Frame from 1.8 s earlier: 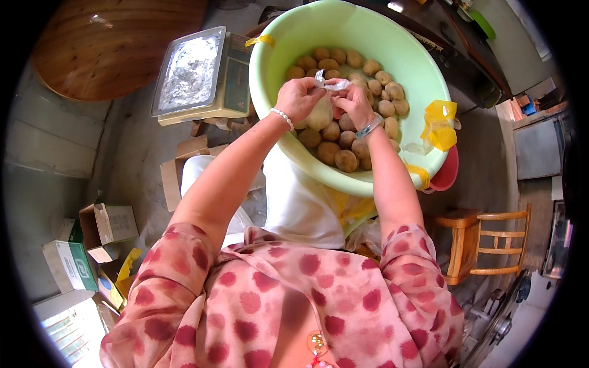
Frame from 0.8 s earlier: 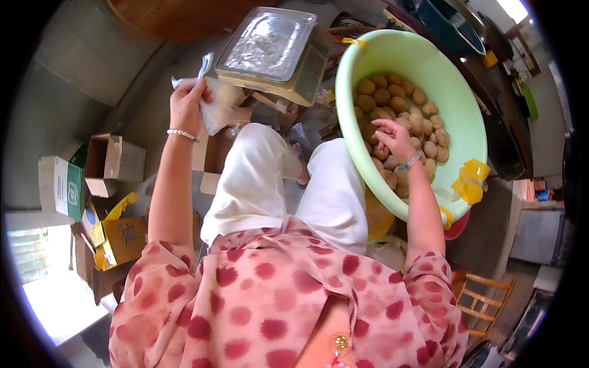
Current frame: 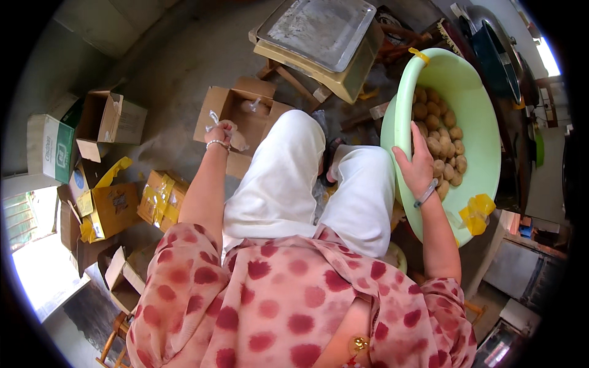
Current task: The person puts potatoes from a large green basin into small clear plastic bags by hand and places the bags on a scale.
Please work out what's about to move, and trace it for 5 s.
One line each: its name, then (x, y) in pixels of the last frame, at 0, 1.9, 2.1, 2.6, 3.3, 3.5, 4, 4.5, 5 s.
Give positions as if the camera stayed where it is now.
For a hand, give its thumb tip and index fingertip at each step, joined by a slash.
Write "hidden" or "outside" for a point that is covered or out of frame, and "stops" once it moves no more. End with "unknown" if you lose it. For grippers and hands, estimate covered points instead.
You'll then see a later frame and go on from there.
clear plastic bag of potatoes: (235, 137) (256, 118) (256, 118) hidden hidden hidden hidden hidden hidden
clear plastic bag: hidden hidden hidden hidden hidden hidden hidden (406, 278) (435, 222)
left hand: (222, 123)/(224, 123) (240, 124)/(243, 125) (268, 86)/(268, 82) (432, 156)/(424, 149) (416, 152)/(410, 147) (416, 152)/(410, 147) (417, 151)/(411, 147) (420, 220)/(446, 201) (418, 180)/(421, 179)
right hand: (396, 149)/(412, 122) (396, 155)/(414, 126) (392, 152)/(411, 127) (404, 204)/(408, 196) (374, 232)/(374, 230) (376, 210)/(377, 208) (381, 231)/(377, 231) (421, 258)/(411, 263) (446, 252)/(448, 254)

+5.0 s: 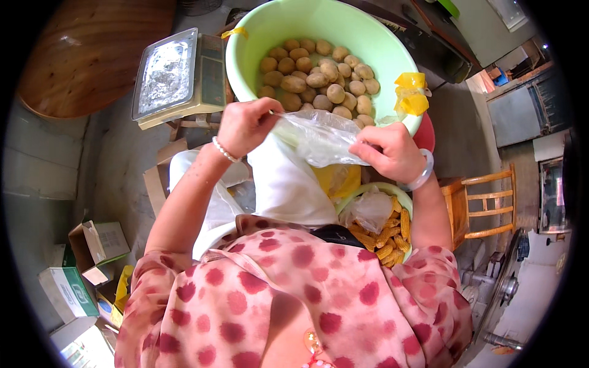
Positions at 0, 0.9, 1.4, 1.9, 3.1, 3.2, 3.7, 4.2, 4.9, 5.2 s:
clear plastic bag: (319, 136) (300, 99) (305, 105) (325, 119) (305, 111) (310, 112) (305, 108) (318, 106) stops
brown potato: hidden hidden hidden (357, 84) (299, 102) (301, 106) stops
brown potato: hidden hidden hidden hidden (371, 82) (371, 82) (371, 82) (371, 82) (364, 68) (358, 71)
left hand: (277, 120)/(277, 116) (268, 103)/(263, 102) (286, 83)/(289, 80) (302, 90)/(293, 98) (289, 94)/(284, 100) (290, 95)/(284, 100) (291, 84)/(285, 94) (300, 90)/(293, 97) (299, 89)/(293, 98) (298, 84)/(292, 95)
right hand: (354, 151)/(365, 151) (335, 113)/(305, 94) (333, 131)/(317, 130) (356, 87)/(349, 83) (298, 112)/(298, 97) (298, 113)/(303, 96) (307, 105)/(307, 97) (361, 79)/(362, 65) (354, 83)/(357, 81) (354, 80)/(355, 74)

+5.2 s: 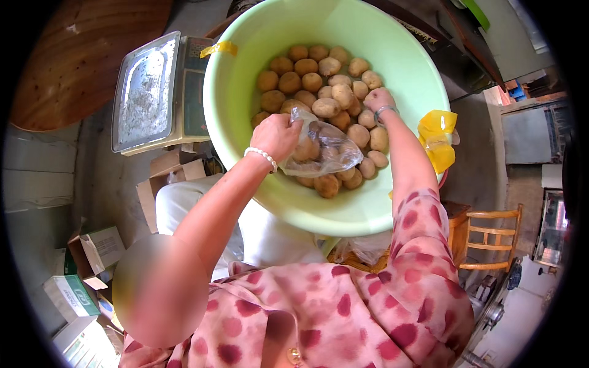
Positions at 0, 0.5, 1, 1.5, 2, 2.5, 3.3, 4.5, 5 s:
clear plastic bag: (321, 149) (313, 143) (318, 139) (318, 134) (315, 134) (302, 129) (300, 130) (283, 126) (155, 47)
brown potato: (376, 98) (322, 147) (319, 156) (314, 159) (313, 173) (315, 181) hidden hidden hidden
left hand: (298, 121)/(291, 131) (299, 110)/(293, 121) (302, 107)/(296, 119) (299, 107)/(292, 116) (294, 97)/(286, 102) (263, 97)/(266, 93) (275, 92)/(276, 79) (313, 75)/(309, 51) outside
right hand: (368, 99)/(371, 90) (327, 146)/(322, 136) (348, 131)/(355, 118) (352, 105)/(351, 116) (357, 105)/(353, 108) (338, 98)/(329, 81) (338, 107)/(333, 90) (340, 100)/(338, 86) (337, 102)/(333, 91)

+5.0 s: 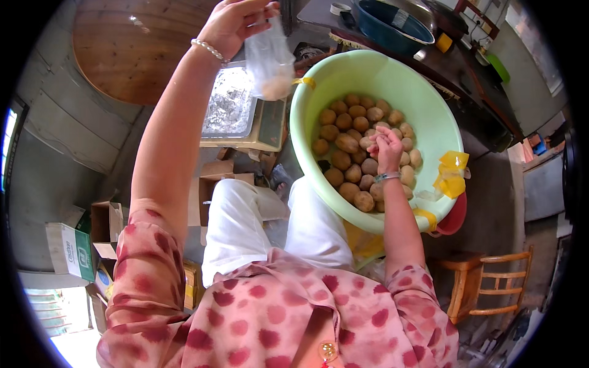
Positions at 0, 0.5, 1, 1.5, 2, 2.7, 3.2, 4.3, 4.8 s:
clear plastic bag: (271, 64) (233, 83) (244, 93) stops
left hand: outside (233, 47)/(234, 44) (256, 120)/(255, 119) (249, 146)/(249, 133) (255, 181)/(255, 175) (257, 193)/(256, 191) (256, 193)/(256, 192) (262, 149)/(250, 127) (267, 126)/(251, 105)
right hand: (378, 137)/(376, 128) (375, 139)/(372, 131) (372, 142)/(368, 133) (369, 144)/(365, 136) (369, 144)/(365, 136) (364, 143)/(364, 139) (369, 145)/(364, 138) stops

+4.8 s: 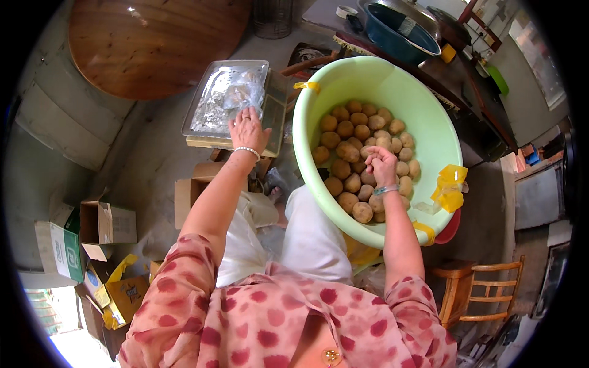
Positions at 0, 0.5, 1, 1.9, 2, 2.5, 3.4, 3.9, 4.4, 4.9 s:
clear plastic bag: (242, 97) (243, 94) (242, 82) (347, 164) (344, 168) (349, 166) (354, 176) (353, 180) (345, 182) (346, 178)
left hand: (267, 130)/(251, 108) (241, 112)/(237, 109) (243, 41)/(244, 45) (352, 139)/(354, 139) (351, 143)/(353, 144) (349, 146)/(345, 146) (349, 153)/(353, 148) (358, 171)/(368, 158) (349, 166)/(355, 165) (336, 153)/(338, 153)
right hand: (373, 159)/(366, 150) (372, 160)/(365, 151) (370, 158)/(363, 150) (356, 155)/(362, 134) (344, 162)/(351, 138) (366, 148)/(355, 149) (354, 155)/(349, 162) (366, 161)/(361, 164) (358, 159)/(358, 158) (366, 160)/(365, 159)

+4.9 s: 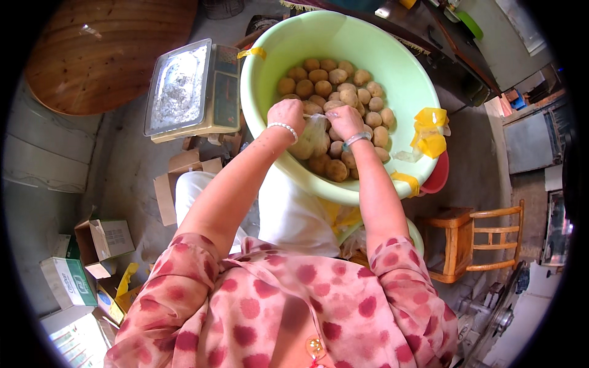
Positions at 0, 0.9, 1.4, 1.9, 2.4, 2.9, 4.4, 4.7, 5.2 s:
clear plastic bag: (311, 137) (311, 139) (309, 137) (309, 136) (300, 129) (246, 100) (192, 206) (198, 200) (204, 202)
left hand: (295, 113)/(298, 113) (316, 124)/(312, 113) (316, 117)/(316, 114) (316, 118)/(310, 119) (318, 106)/(317, 104) (235, 64)/(242, 54) (182, 204)/(183, 202) (187, 201)/(188, 198) (195, 205)/(198, 203)
right hand: (331, 115)/(330, 114) (318, 111)/(318, 114) (321, 109)/(321, 112) (327, 103)/(324, 101) (316, 115)/(313, 110) (320, 109)/(318, 106) (289, 166)/(282, 131) stops

